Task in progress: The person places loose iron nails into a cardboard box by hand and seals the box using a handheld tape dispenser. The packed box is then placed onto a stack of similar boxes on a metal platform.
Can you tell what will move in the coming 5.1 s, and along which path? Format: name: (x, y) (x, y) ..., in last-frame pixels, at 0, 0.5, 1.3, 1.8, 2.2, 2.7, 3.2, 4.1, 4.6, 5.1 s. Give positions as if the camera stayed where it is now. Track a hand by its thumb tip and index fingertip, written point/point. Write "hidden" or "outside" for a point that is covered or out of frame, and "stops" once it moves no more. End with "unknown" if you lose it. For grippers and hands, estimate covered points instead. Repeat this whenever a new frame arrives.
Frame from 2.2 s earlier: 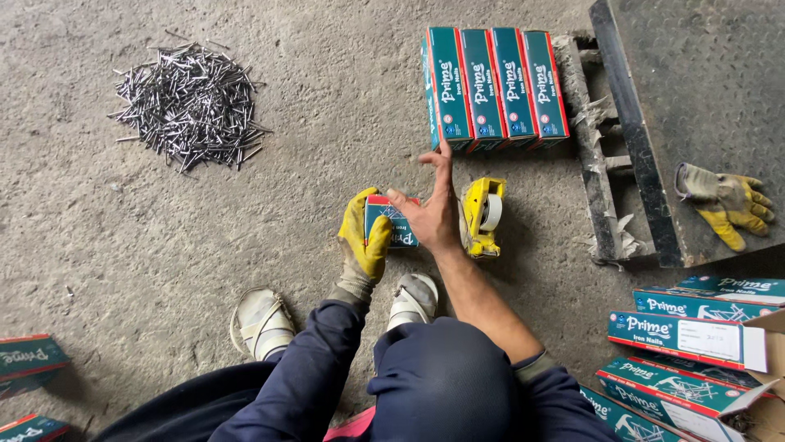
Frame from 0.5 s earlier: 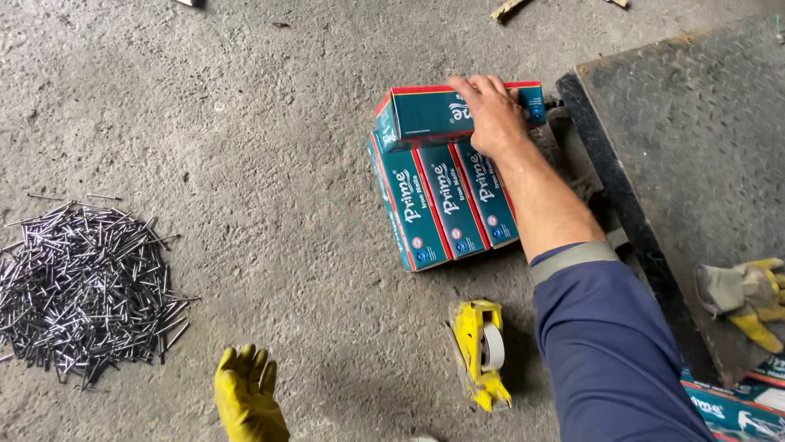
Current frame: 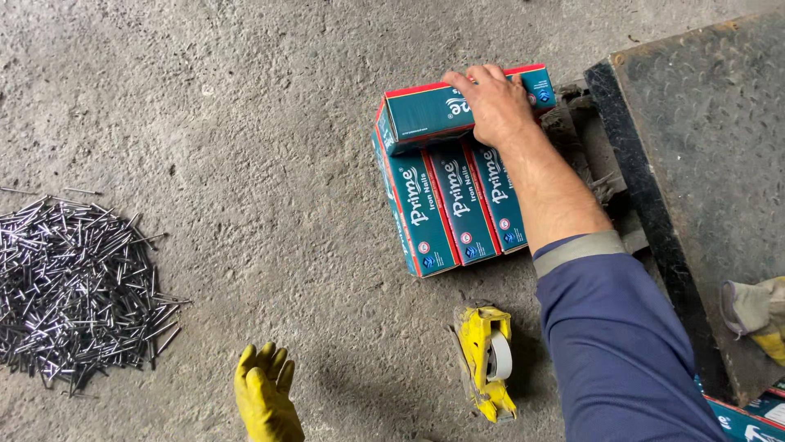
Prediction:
teal Prime nail box: (464, 108) (468, 109) (481, 168) stops
left hand: (255, 373)/(249, 348) (251, 369)/(250, 345) outside/(236, 421) outside outside outside outside (377, 433)/(371, 421) outside outside
right hand: (487, 124)/(445, 80) (473, 155)/(463, 55) outside outside outside outside outside outside outside (404, 388)/(397, 405)

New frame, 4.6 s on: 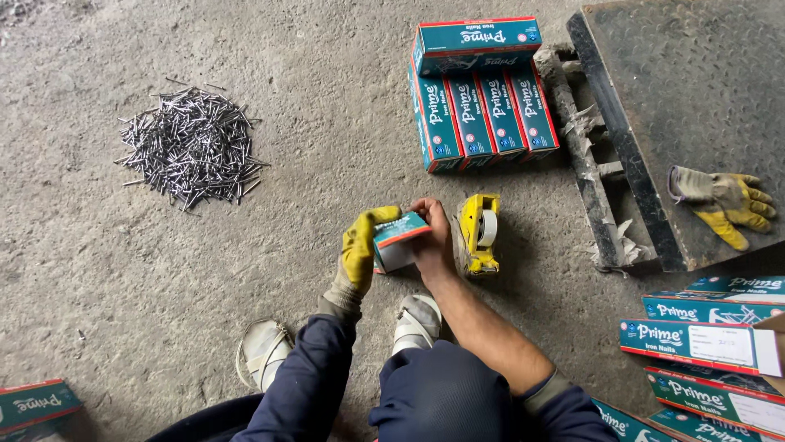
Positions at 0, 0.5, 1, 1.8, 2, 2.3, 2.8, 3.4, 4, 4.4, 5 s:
teal Prime nail box: (399, 241) (383, 238) (389, 242) (383, 252) (383, 252) (383, 252) (383, 253) (382, 253) (386, 251) stops
left hand: (372, 208)/(397, 211) (384, 229)/(380, 204) (372, 228)/(358, 236) (366, 242)/(372, 221) (367, 242)/(371, 223) (369, 242)/(374, 223) (368, 242)/(373, 223) (364, 242)/(371, 223) (372, 242)/(373, 220) (369, 242)/(373, 220) (366, 238)/(369, 217)
right hand: (412, 209)/(412, 213) (412, 178)/(406, 193) (395, 213)/(398, 199) (481, 244)/(477, 258) (481, 244)/(476, 255) (486, 268)/(489, 273) (488, 276)/(485, 283) (482, 279)/(484, 285) (387, 223)/(388, 216) (386, 226)/(423, 193) (384, 261)/(398, 226)

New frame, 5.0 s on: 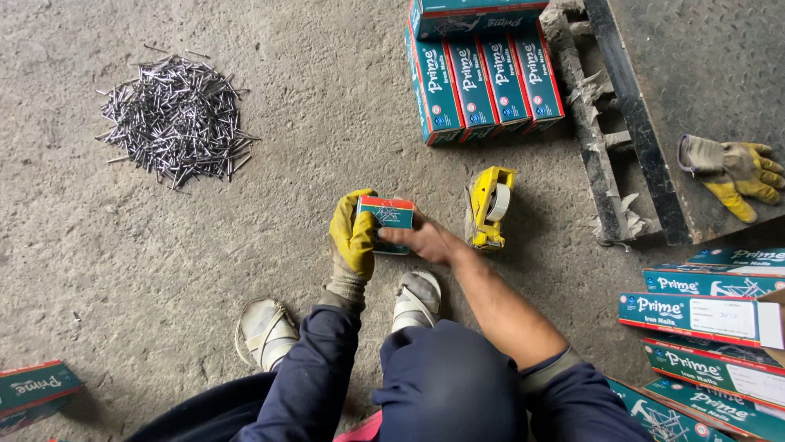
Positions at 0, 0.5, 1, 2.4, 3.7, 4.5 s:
teal Prime nail box: (385, 225) (349, 190) (492, 52) (490, 36) stops
teal Prime nail box: (702, 319) (702, 319) (702, 319) (702, 319) (463, 213) (387, 185)
left hand: (365, 215)/(368, 192) (279, 185)/(315, 165) (291, 190)/(308, 177) (313, 196)/(322, 188) (383, 188)/(390, 173) (375, 178)/(371, 154)
right hand: (384, 239)/(398, 202) (364, 229)/(373, 176) (513, 76)/(474, 41) (519, 134)/(526, 108) (502, 233)/(486, 233) (386, 227)/(392, 174)

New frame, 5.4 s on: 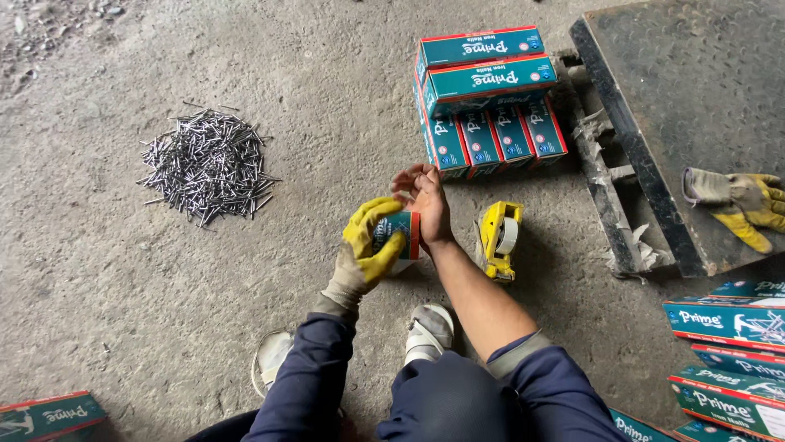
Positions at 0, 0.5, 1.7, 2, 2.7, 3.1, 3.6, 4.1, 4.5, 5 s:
teal Prime nail box: (395, 236) (403, 253) (392, 254) (392, 256) (390, 254) (390, 252) (389, 251) (387, 254) (365, 240) (439, 166)
left hand: (398, 233)/(402, 208) (390, 245)/(388, 211) (375, 253)/(378, 228) (377, 254)/(380, 230) (374, 251)/(377, 227) (377, 249)/(377, 223) (373, 248)/(374, 223) (372, 250)/(370, 225) (343, 229)/(344, 213) (306, 229)/(323, 215)
right hand: (420, 176)/(413, 170) (412, 231)/(405, 230) (498, 276)/(505, 285) (492, 280)/(488, 287) (488, 283)/(492, 285) (426, 238)/(415, 234) (388, 226)/(423, 197) (380, 261)/(383, 230) (365, 277)/(387, 217) (445, 190)/(437, 137)

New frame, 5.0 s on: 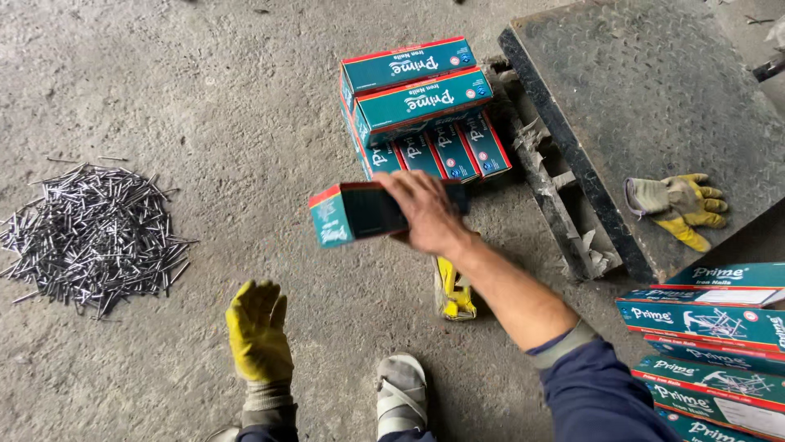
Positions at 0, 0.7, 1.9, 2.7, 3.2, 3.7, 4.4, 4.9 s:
teal Prime nail box: (383, 210) (448, 153) (445, 154) stops
teal Prime nail box: (705, 322) (705, 322) (705, 322) (705, 322) (705, 322) (726, 322) (711, 315) (612, 315)
left hand: (232, 309)/(252, 283) (267, 308)/(275, 292) (280, 309)/(285, 296) (283, 313)/(289, 298) (286, 312)/(291, 298) (295, 310)/(299, 296) (272, 320)/(280, 304) (302, 310)/(304, 290)
right hand: (392, 230)/(375, 176) (454, 166)/(415, 138) (448, 172)/(414, 139) (446, 172)/(413, 138) (445, 175)/(414, 132) (642, 331)/(681, 320) (766, 324)/(769, 322) (712, 345)/(715, 339)

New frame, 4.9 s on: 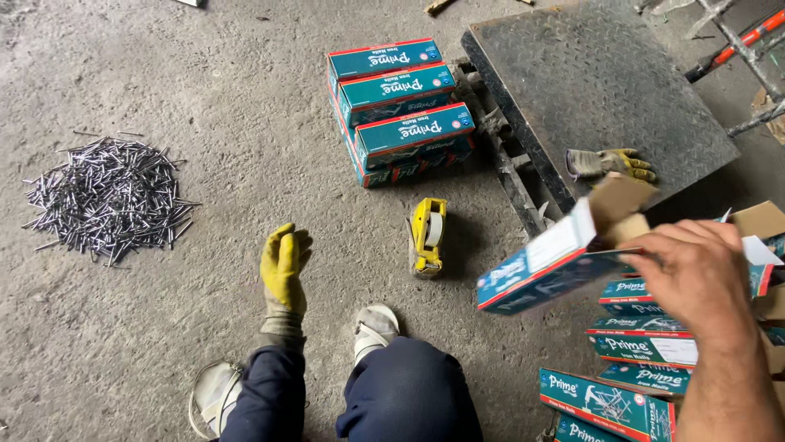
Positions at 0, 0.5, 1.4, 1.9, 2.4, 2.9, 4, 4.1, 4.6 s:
teal Prime nail box: (558, 258) (323, 238) (310, 257) (310, 255) (317, 248) (310, 251) stops
left hand: (290, 237)/(292, 227) (296, 237)/(298, 221) (252, 238)/(297, 238) (280, 234)/(303, 221) (316, 250)/(297, 227) (304, 254)/(291, 232) stops
right hand: (620, 253)/(623, 248) (344, 268)/(335, 270) (312, 281)/(329, 256) (314, 243)/(303, 223) (313, 230)/(326, 227) (456, 242)/(461, 245) (436, 269)/(437, 274) stops

